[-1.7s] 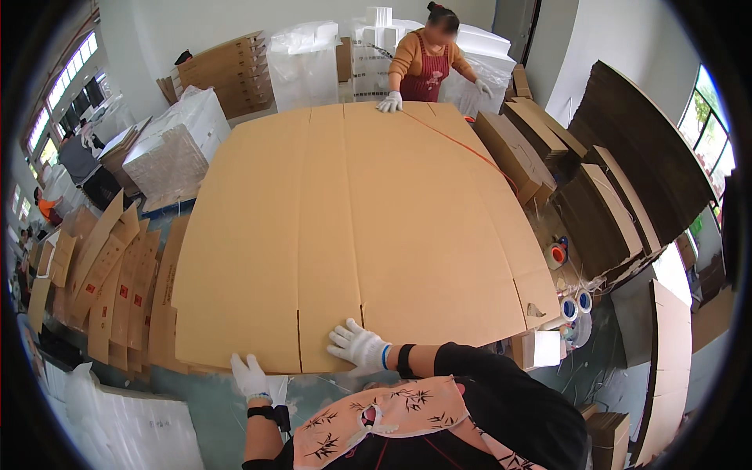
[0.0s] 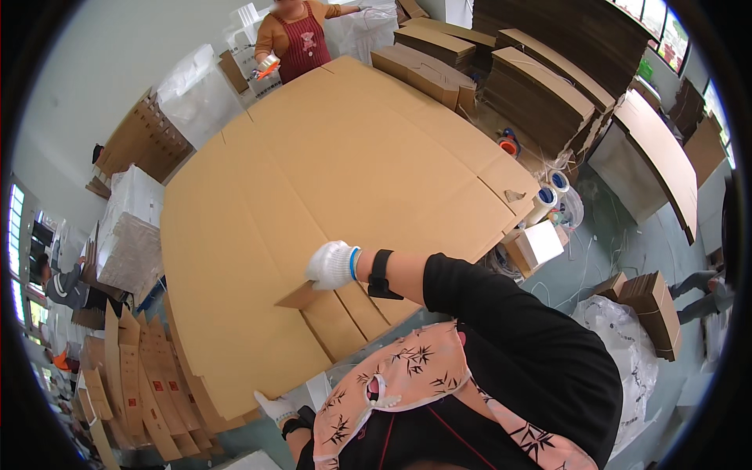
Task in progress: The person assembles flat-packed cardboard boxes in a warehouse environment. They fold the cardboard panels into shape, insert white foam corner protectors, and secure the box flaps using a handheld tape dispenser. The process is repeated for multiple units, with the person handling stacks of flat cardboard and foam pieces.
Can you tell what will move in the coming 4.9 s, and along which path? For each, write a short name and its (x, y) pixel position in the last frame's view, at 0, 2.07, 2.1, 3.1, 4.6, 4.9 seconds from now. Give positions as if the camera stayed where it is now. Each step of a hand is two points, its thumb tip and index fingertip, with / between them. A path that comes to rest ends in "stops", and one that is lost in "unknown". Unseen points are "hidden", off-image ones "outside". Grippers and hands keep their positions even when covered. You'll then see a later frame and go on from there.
large printed cardboard box: (329, 223) (367, 193) (369, 196) (402, 175) hidden (383, 192)
left hand: (253, 392)/(261, 384) (295, 254)/(299, 267) (293, 257)/(300, 268) (296, 249)/(306, 257) unknown
right hand: (318, 285)/(321, 278) (509, 214)/(520, 205) (534, 211)/(548, 206) (498, 158)/(503, 154) (508, 157)/(517, 160) (504, 134)/(498, 136)

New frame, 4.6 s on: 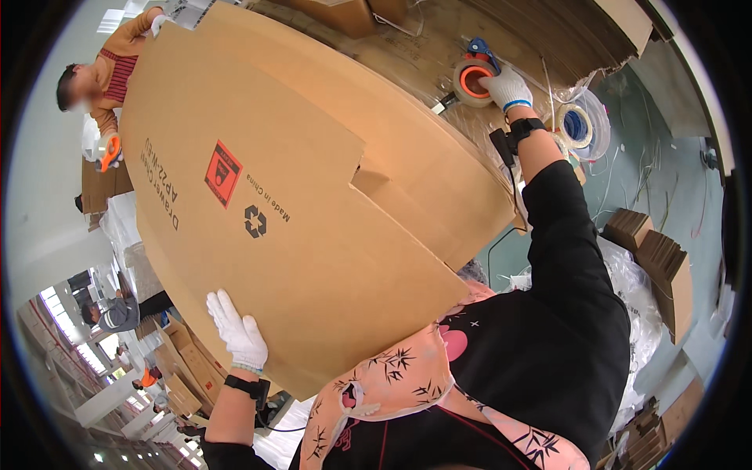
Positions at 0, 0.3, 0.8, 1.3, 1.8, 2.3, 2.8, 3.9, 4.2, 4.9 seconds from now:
large printed cardboard box: hidden (290, 217) (257, 225) (221, 276) (274, 319) (270, 319) (260, 306) (216, 247) (216, 223) (248, 203)
orange and blue tape dispenser: (475, 78) (447, 69) (416, 163) hidden hidden hidden (312, 383) (510, 101) (501, 93) (501, 93)
right hand: (480, 79)/(499, 76) (458, 60)/(449, 60) (415, 131)/(386, 127) (403, 201)/(402, 192) (401, 280)/(396, 270) (260, 321)/(259, 302) (309, 355)/(304, 333) (512, 97)/(522, 89) (483, 52)/(492, 29) (395, 9)/outside

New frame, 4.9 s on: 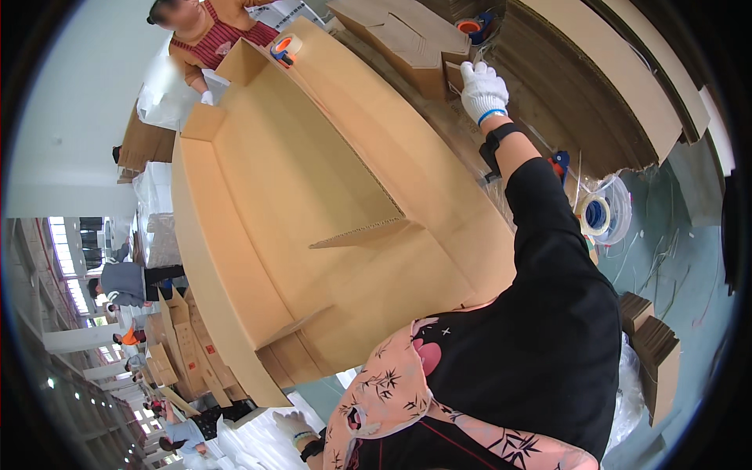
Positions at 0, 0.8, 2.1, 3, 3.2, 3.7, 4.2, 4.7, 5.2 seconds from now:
large printed cardboard box: (294, 217) (308, 199) (279, 233) (288, 213) (288, 208) (285, 205) (284, 208) (291, 260) (286, 240)
folded cardboard insert: (405, 33) (386, 162) (223, 298) hidden hidden hidden hidden hidden hidden
short cardboard strip: (617, 65) (617, 65) (617, 65) (617, 65) (617, 65) (617, 65) outside (260, 246) (319, 278)
left hand: (274, 411)/(280, 408) (337, 255)/(329, 247) (262, 324)/(273, 311) (257, 334)/(266, 325) (246, 336)/(254, 330) (237, 338)/(240, 329) (243, 342)/(253, 333) (270, 338)/(255, 326) (270, 340)/(257, 329)
right hand: (472, 82)/(469, 68) (410, 196)/(421, 189) (260, 323)/(281, 305) (363, 246)/(403, 227) (376, 208)/(377, 183) (626, 124)/(646, 122) (657, 74)/(663, 67) (298, 205)/(281, 194) (356, 260)/(369, 241)

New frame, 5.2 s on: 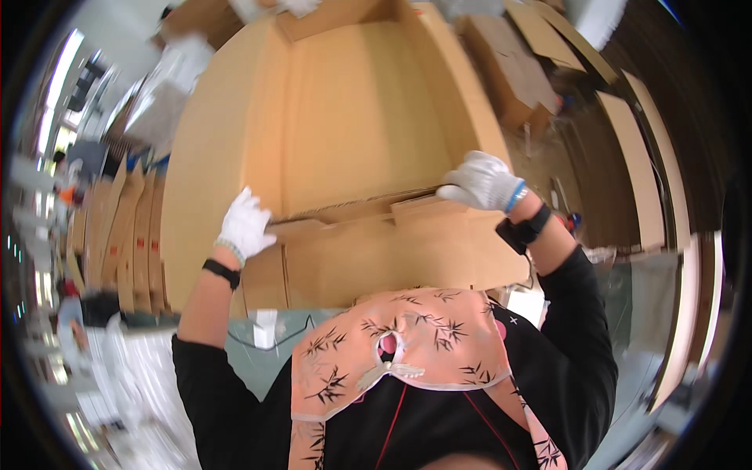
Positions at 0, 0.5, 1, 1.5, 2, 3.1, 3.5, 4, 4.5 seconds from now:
large printed cardboard box: (353, 153) (380, 109) (391, 129) (499, 216) (512, 214) (512, 214) (512, 214) (512, 214) (303, 191)
short cardboard strip: (358, 206) (359, 238) stops
white foam corner protector: hidden hidden hidden hidden hidden (514, 449) (567, 367) (407, 351) (334, 108)
white foam corner protector: hidden hidden hidden hidden hidden (506, 448) (544, 379) (436, 360) (351, 89)
left hand: (272, 239)/(262, 221) (281, 192)/(278, 178) (294, 227)/(292, 198) (439, 375)/(431, 345) (469, 382)/(457, 365) (455, 367)/(457, 352) (519, 380)/(512, 341) (356, 327)/(326, 295) (225, 304)/(221, 286)
right hand: (446, 193)/(456, 187) (480, 337)/(483, 340) (481, 421)/(477, 420) (533, 436)/(528, 437) (563, 429)/(563, 435) (499, 458)/(492, 457) (559, 392)/(560, 368) (509, 312)/(478, 282) (383, 124)/(376, 104)

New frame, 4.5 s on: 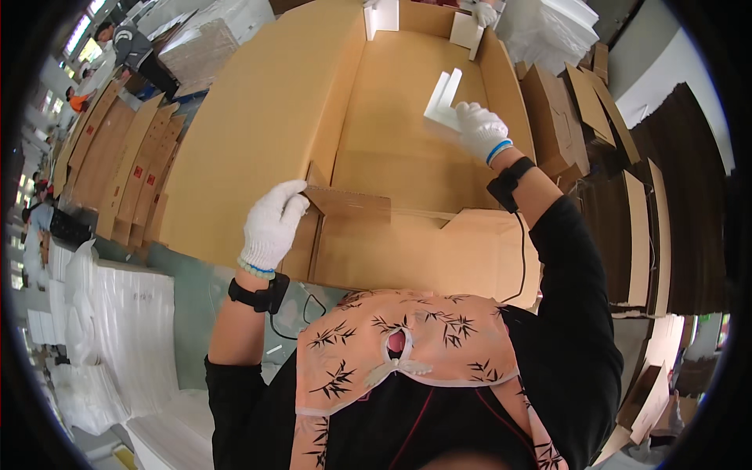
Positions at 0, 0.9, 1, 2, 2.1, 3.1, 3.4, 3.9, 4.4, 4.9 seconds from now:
white foam corner protector: (439, 103) (448, 108) (435, 124) (328, 164) (326, 163) (335, 173) stops
white foam corner protector: (451, 96) (461, 104) (445, 116) (340, 158) (338, 158) (509, 187) (514, 192) stops
flat white foam square: (511, 333) (511, 333) (511, 333) (511, 333) (511, 333) (511, 333) (511, 333) (511, 333) (512, 372) (534, 161)
left hand: (297, 199)/(298, 184) (354, 158)/(362, 162) (318, 137)/(349, 150) (322, 172)/(308, 164) (317, 170)/(300, 160) (306, 180)/(293, 145) (283, 179)/(274, 146) (260, 167)/(259, 131) (267, 178)/(259, 144) (298, 179)/(284, 142)
right hand: (462, 130)/(463, 115) (478, 123)/(481, 112) (456, 141)/(454, 129) (342, 185)/(358, 168) (333, 187)/(352, 172) (500, 208)/(497, 197) (542, 260)/(558, 249) (473, 358)/(472, 360) (496, 379)/(490, 376) (561, 228)/(575, 206)

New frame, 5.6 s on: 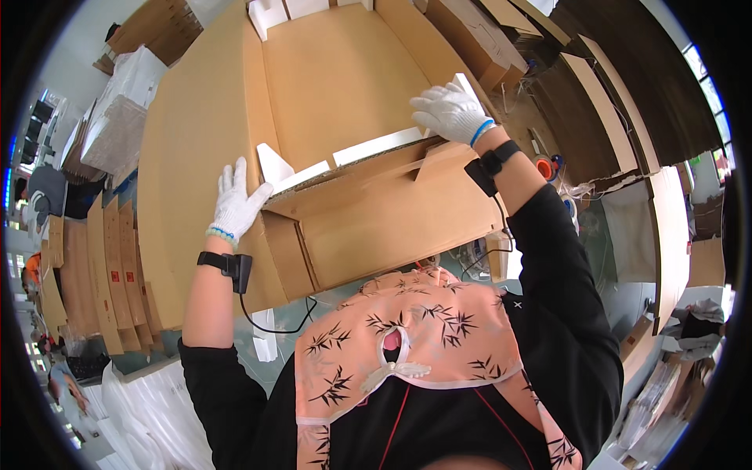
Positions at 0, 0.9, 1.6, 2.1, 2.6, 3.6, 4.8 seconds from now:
long cardboard strip: (623, 100) (623, 100) (631, 101) (415, 99) (350, 65) (461, 42) hidden
left hand: (268, 189)/(236, 160) (240, 238)/(218, 220) (242, 196)/(227, 187) (130, 154)/(169, 129) (171, 160)/(172, 151) (316, 156)/(299, 150) outside
right hand: (425, 120)/(417, 115) (642, 146)/(654, 152) (668, 153)/(671, 151) (605, 163)/(609, 154) (531, 56)/(521, 35) (475, 128)/(474, 125) (380, 446)/(364, 440)

